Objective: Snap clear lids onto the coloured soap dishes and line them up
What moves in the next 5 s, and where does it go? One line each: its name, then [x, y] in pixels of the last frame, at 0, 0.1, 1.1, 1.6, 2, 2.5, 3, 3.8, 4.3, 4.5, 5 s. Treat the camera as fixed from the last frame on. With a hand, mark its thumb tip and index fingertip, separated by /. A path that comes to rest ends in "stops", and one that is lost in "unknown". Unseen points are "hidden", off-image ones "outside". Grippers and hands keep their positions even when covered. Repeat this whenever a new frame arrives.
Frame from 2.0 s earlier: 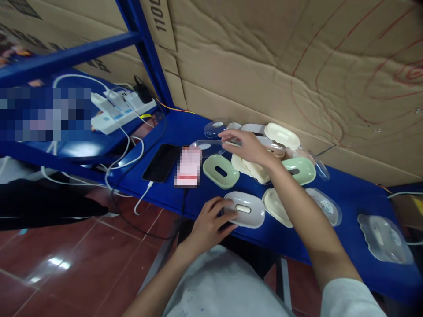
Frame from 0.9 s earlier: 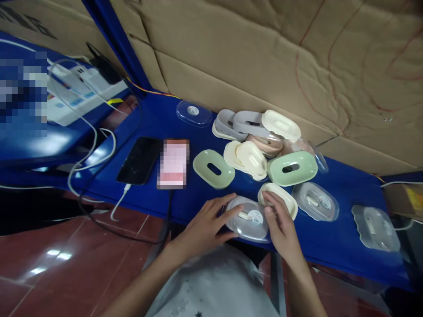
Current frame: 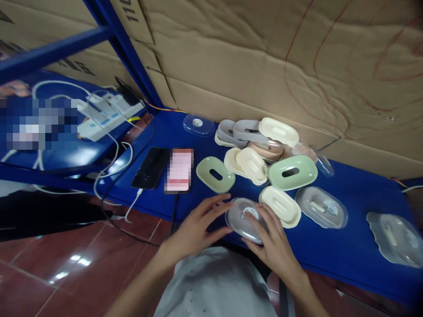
grey soap dish: [247, 220] [248, 221] [354, 194] stops
clear lid with sticker: [247, 218] [248, 219] [355, 192] stops
green soap dish: [215, 174] [215, 174] [220, 186] [227, 196] [257, 205] [238, 204] [241, 208] [242, 208] [242, 208] [242, 208] [246, 209]
cream soap dish base: [280, 206] [280, 206] [280, 206] [263, 206] [266, 217] [238, 213] hidden hidden hidden hidden hidden
clear lid with sticker: [199, 125] [199, 125] [199, 125] [199, 125] [199, 125] [199, 125] [199, 125] [199, 125] [202, 126] [203, 126] [250, 209]
green soap dish: [292, 173] [292, 173] [292, 173] [292, 173] [292, 173] [292, 173] [293, 177] [284, 211] [284, 210] [283, 206] [284, 203]
left hand: [228, 223]/[234, 201] [217, 192]/[226, 179] [222, 208]/[231, 200] [227, 215]/[239, 212] [255, 227]/[265, 222] [231, 219]/[237, 213] [231, 225]/[239, 217] [222, 138]/[230, 126] unknown
right hand: [247, 235]/[245, 213] [249, 238]/[249, 217] [352, 214]/[355, 201] [268, 231]/[260, 218] [263, 230]/[261, 215] [256, 215]/[251, 199] [283, 197]/[282, 185] [281, 224]/[282, 210] [285, 222]/[283, 210] [284, 220]/[283, 208] [263, 229]/[268, 210]

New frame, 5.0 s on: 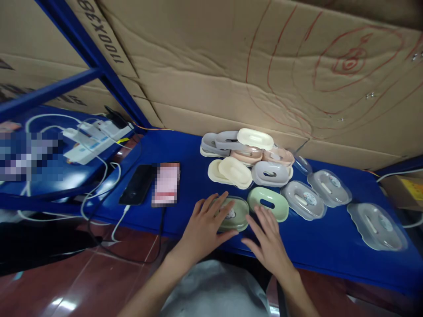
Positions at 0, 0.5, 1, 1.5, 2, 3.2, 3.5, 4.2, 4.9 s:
green soap dish: [231, 214] [230, 212] [229, 212] [226, 214] [222, 219] [350, 232] [347, 231] stops
clear lid with sticker: [231, 212] [230, 210] [229, 211] [224, 213] [221, 218] [352, 230] [349, 229] stops
green soap dish: [268, 204] [268, 204] [268, 204] [268, 204] [266, 204] [247, 212] [242, 209] [233, 212] [216, 214]
cream soap dish base: [235, 172] [235, 172] [235, 172] [235, 172] [235, 172] [235, 172] [235, 172] [235, 172] [248, 215]
left hand: [235, 230]/[235, 203] [229, 230]/[230, 203] [227, 228]/[231, 207] [223, 228]/[228, 206] [217, 237]/[221, 210] [236, 226]/[242, 218] [230, 225]/[236, 216] [227, 226]/[227, 222] [208, 232]/[207, 225]
right hand: [248, 232]/[248, 212] [244, 229]/[239, 211] [264, 196]/[262, 178] [267, 154]/[272, 144] [259, 214]/[256, 195] [335, 238]/[371, 233] [332, 235]/[367, 229] [247, 193]/[243, 180] [255, 236]/[248, 229]

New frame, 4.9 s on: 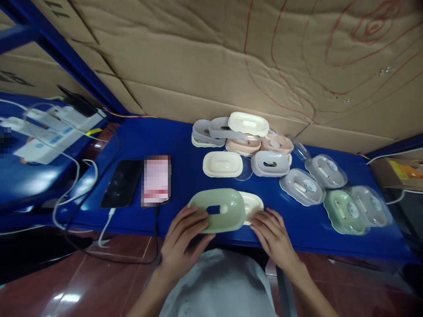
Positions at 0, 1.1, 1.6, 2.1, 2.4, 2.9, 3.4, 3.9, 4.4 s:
green soap dish: [217, 210] [239, 203] [238, 204] [238, 207] stops
clear lid with sticker: hidden hidden hidden [282, 136] [284, 139] [285, 137] [240, 202] [238, 206] [238, 206]
left hand: [211, 231]/[210, 225] [232, 224]/[238, 212] [231, 223]/[237, 214] [230, 224]/[237, 215] [229, 223]/[236, 215] [230, 222]/[236, 215] [229, 225]/[230, 210] [229, 224]/[231, 204] [228, 224]/[228, 204]
right hand: [259, 228]/[251, 222] [277, 167]/[278, 149] unknown

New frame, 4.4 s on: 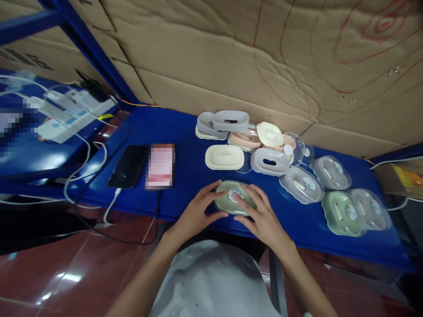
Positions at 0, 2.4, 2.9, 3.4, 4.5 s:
green soap dish: [235, 198] [359, 205] stops
clear lid with sticker: [235, 196] [363, 202] stops
cream soap dish base: [225, 157] [218, 189] [219, 188] [215, 187] [205, 177]
clear lid with sticker: [293, 150] [293, 150] [293, 150] [293, 150] [287, 157]
grey soap dish: [270, 162] [270, 162] [270, 162] [270, 162] [266, 171]
left hand: [225, 213]/[226, 193] [207, 202]/[211, 199] [207, 203]/[211, 200] [205, 200]/[208, 197] [200, 195]/[204, 190]

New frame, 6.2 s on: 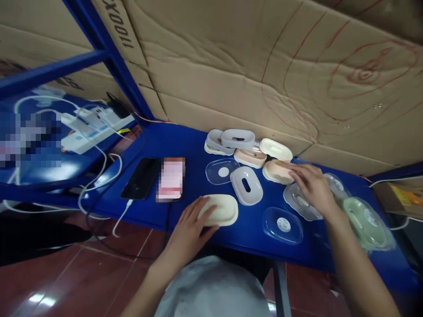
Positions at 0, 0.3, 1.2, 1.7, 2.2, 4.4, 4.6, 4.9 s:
cream soap dish base: [219, 210] [214, 217] hidden hidden hidden hidden hidden hidden
pink soap dish: [282, 170] [239, 215] [221, 206] [222, 209] [240, 222] hidden [359, 186] [359, 186]
clear lid with sticker: [283, 225] [283, 225] [283, 225] [283, 225] [272, 225] hidden [361, 185] [361, 185]
grey soap dish: [247, 185] [247, 185] [247, 185] [247, 185] [247, 185] [247, 185] [247, 185] [257, 198]
clear lid with sticker: [221, 172] [221, 172] [221, 172] [221, 172] [221, 172] [223, 177] [225, 190] [224, 192]
left hand: [215, 223]/[218, 206] [216, 233]/[215, 206] [211, 223]/[216, 204] [210, 226]/[218, 209] [230, 237]/[234, 212] [220, 200]/[222, 188] [218, 205]/[221, 203] [215, 203]/[216, 201]
right hand: [290, 175]/[284, 169] [249, 237]/[232, 227] [230, 228]/[214, 219] [232, 236]/[218, 225] [272, 243]/[274, 223] unknown

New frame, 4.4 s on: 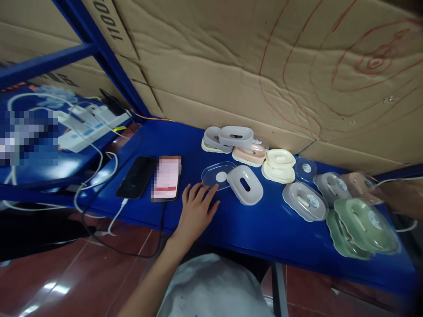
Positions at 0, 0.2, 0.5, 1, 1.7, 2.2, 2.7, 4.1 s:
grey soap dish: [245, 184] [245, 184] [255, 198] [255, 192] [242, 202] [241, 195] [233, 204] [229, 210]
clear lid with sticker: [219, 176] [221, 190] [219, 192] [215, 176] [215, 169] [215, 169] [218, 169] [230, 207]
cream soap dish base: [278, 173] [278, 173] [278, 173] [275, 172] [249, 181] hidden hidden hidden
left hand: [216, 200]/[218, 187] [213, 205]/[216, 203] [209, 203]/[211, 201] [202, 167]/[203, 159] [236, 218]/[238, 210] [232, 210]/[239, 203] [214, 180]/[219, 167] [222, 226]/[231, 213]

